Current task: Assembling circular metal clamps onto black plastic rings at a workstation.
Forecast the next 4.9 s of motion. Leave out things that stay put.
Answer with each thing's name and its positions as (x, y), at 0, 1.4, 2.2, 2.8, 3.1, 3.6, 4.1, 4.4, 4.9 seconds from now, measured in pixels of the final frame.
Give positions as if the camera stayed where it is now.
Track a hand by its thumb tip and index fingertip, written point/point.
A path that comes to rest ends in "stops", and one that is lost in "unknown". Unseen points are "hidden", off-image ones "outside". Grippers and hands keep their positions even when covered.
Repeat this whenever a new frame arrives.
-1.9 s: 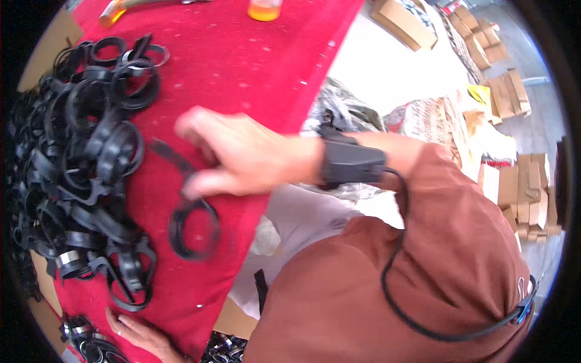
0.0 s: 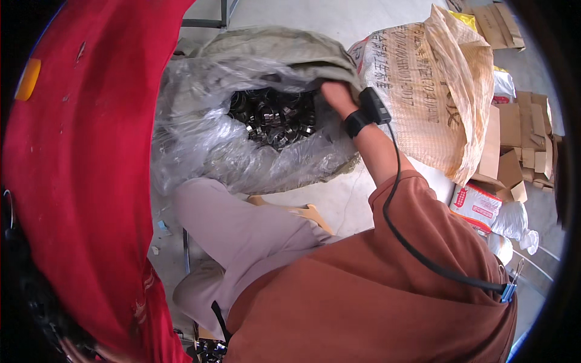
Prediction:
bunch of metal rings: hidden hidden hidden hidden hidden hidden (276, 128) (287, 135) (81, 164)
left hand: (105, 341)/(72, 333) (111, 332)/(86, 316) (114, 335)/(87, 320) (117, 340)/(89, 323) (117, 340)/(86, 324) (119, 342)/(89, 325) (108, 327)/(83, 311) (100, 324)/(80, 312) unknown
right hand: (318, 85)/(318, 81) (231, 99)/(231, 100) (247, 100)/(249, 95) (246, 101)/(247, 95) (244, 99)/(244, 92) (246, 102)/(245, 94) (273, 121)/(269, 114) (278, 122)/(266, 113) (56, 162)/(45, 136)

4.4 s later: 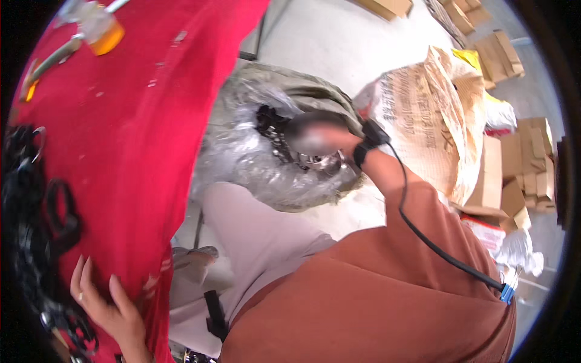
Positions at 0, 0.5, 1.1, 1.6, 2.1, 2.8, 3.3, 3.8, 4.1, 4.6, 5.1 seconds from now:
black plastic ring with tab: (62, 211) (62, 211) (60, 277) (52, 298) stops
bunch of metal rings: (316, 157) (207, 99) (42, 176) (44, 133) hidden hidden hidden hidden hidden hidden hidden
small stack of metal rings: hidden hidden hidden (33, 229) (34, 240) (67, 236) (64, 264) (63, 244) hidden hidden hidden
small stack of metal rings: hidden hidden hidden (29, 202) (29, 202) (29, 202) (29, 202) (31, 178) (38, 256) (45, 248) (37, 258)
silver metal ring: hidden hidden hidden hidden (38, 126) (38, 126) (38, 126) (38, 126) (38, 126) (46, 116) (31, 130)
left hand: (106, 283)/(87, 263) (95, 240)/(43, 223) (74, 266)/(61, 257) (70, 293)/(38, 287) (53, 257)/(46, 254) (86, 259)/(75, 256) (59, 273)/(64, 269) (76, 255)/(71, 255) (60, 257)/(56, 248) (63, 252)/(49, 241) (54, 265)/(49, 253)
right hand: (310, 144)/(300, 136) (193, 85)/(172, 70) (33, 186)/(33, 123) (26, 147)/(37, 124) (130, 161)/(106, 105) (43, 200)/(42, 185) (68, 258)/(72, 253) (55, 171)/(51, 167) (47, 244)/(48, 237) (47, 114)/(49, 102) (44, 145)/(39, 143)

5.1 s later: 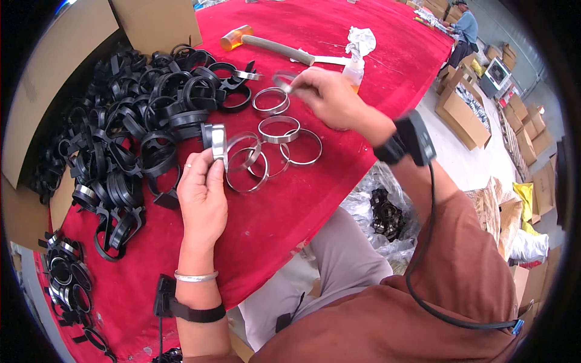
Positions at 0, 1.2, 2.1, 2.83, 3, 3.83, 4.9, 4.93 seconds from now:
bunch of metal rings: hidden hidden hidden hidden hidden (384, 220) (223, 109) (224, 106)
left hand: (213, 169)/(217, 158) (228, 171)/(215, 166) (249, 221)/(246, 192) (286, 233)/(254, 202) (284, 235)/(251, 204) (255, 233)/(247, 203) outside outside
right hand: (286, 102)/(280, 96) (251, 78)/(258, 74) (384, 218)/(382, 222) (351, 207)/(357, 207) (353, 209)/(357, 208) (387, 216)/(385, 213) (222, 86)/(223, 93) (220, 86)/(222, 95)

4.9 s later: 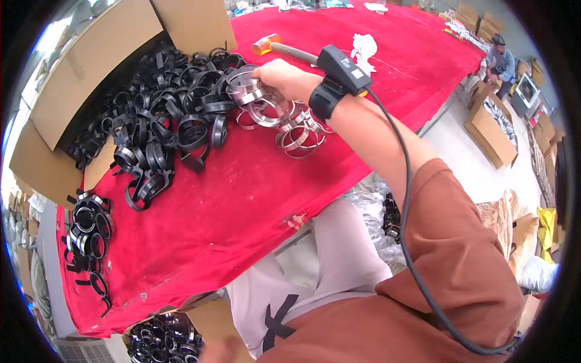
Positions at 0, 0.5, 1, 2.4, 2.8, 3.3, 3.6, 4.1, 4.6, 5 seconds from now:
left hand: (227, 341)/(223, 337) (230, 121)/(226, 110) (230, 138)/(231, 127) (251, 141)/(242, 137) (253, 144)/(240, 124) (253, 134)/(244, 131) (224, 123)/(234, 126) (238, 134)/(234, 135) (253, 167)/(247, 160) (186, 201)/(180, 202)
right hand: (253, 79)/(255, 86) (249, 73)/(264, 80) (273, 96)/(273, 87) (301, 93)/(295, 93) (308, 100)/(301, 101) (267, 117)/(261, 113) (278, 119)/(272, 115) (354, 82)/(355, 81) (333, 140)/(335, 136) (244, 163)/(235, 152)

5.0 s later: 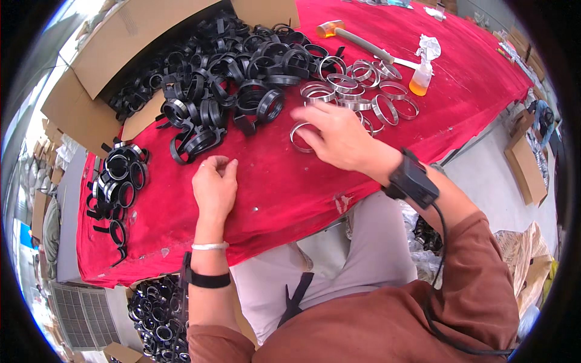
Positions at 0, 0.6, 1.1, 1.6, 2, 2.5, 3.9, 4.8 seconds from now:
black plastic ring with tab: (270, 104) (254, 105) (231, 213) (241, 232) (261, 243) (271, 244) (252, 246) (126, 210)
silver metal ring: (306, 136) (306, 136) (307, 135) (289, 155) (297, 163) (297, 159) (251, 241) (124, 206)
left hand: (233, 162)/(225, 163) (242, 147)/(226, 134) (227, 228)/(233, 223) (241, 247)/(244, 240) (246, 253)/(263, 242) (239, 248)/(261, 228) (248, 259)/(251, 239) (148, 218)/(117, 207)
right hand: (305, 132)/(299, 119) (262, 95)/(273, 92) (296, 155)/(317, 118) (302, 168)/(279, 132) (320, 177)/(288, 144) (297, 155)/(287, 126) (241, 195)/(255, 218) outside

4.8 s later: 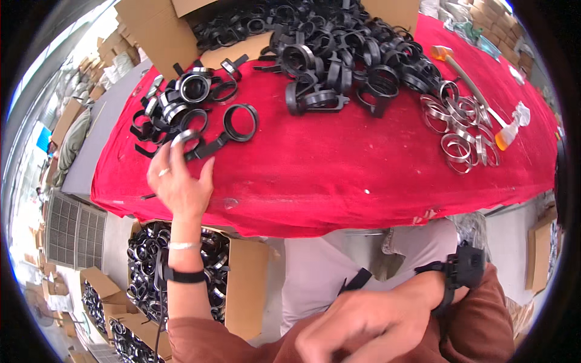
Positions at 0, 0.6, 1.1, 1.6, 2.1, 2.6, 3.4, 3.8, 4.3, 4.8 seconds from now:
pile of black rings with metal clamps: (180, 111) (177, 106) (185, 96) (190, 99) stops
black plastic ring with tab: (381, 81) (381, 81) (372, 82) (412, 99) (370, 204) (358, 179) (392, 155) (408, 182) (407, 185) (375, 200)
silver metal ring: (457, 148) (457, 148) (457, 148) (457, 148) (451, 146) (444, 157) (425, 186) (427, 183) (409, 184) (376, 198)
left hand: (209, 163)/(177, 138) (217, 111)/(173, 97) (210, 110)/(187, 98) (271, 85)/(249, 39) (360, 228)/(358, 226) (369, 214)/(363, 184) (400, 182)/(396, 162) (384, 176)/(384, 153) (381, 173)/(391, 161) (360, 205)/(367, 193)
right hand: outside (309, 217)/(308, 187) (377, 103)/(375, 93) (424, 83)/(408, 87) (438, 153)/(461, 131) (435, 180)/(452, 140) (422, 207)/(423, 167) (425, 203)/(425, 154) (415, 208)/(402, 167) (386, 134)/(373, 170)

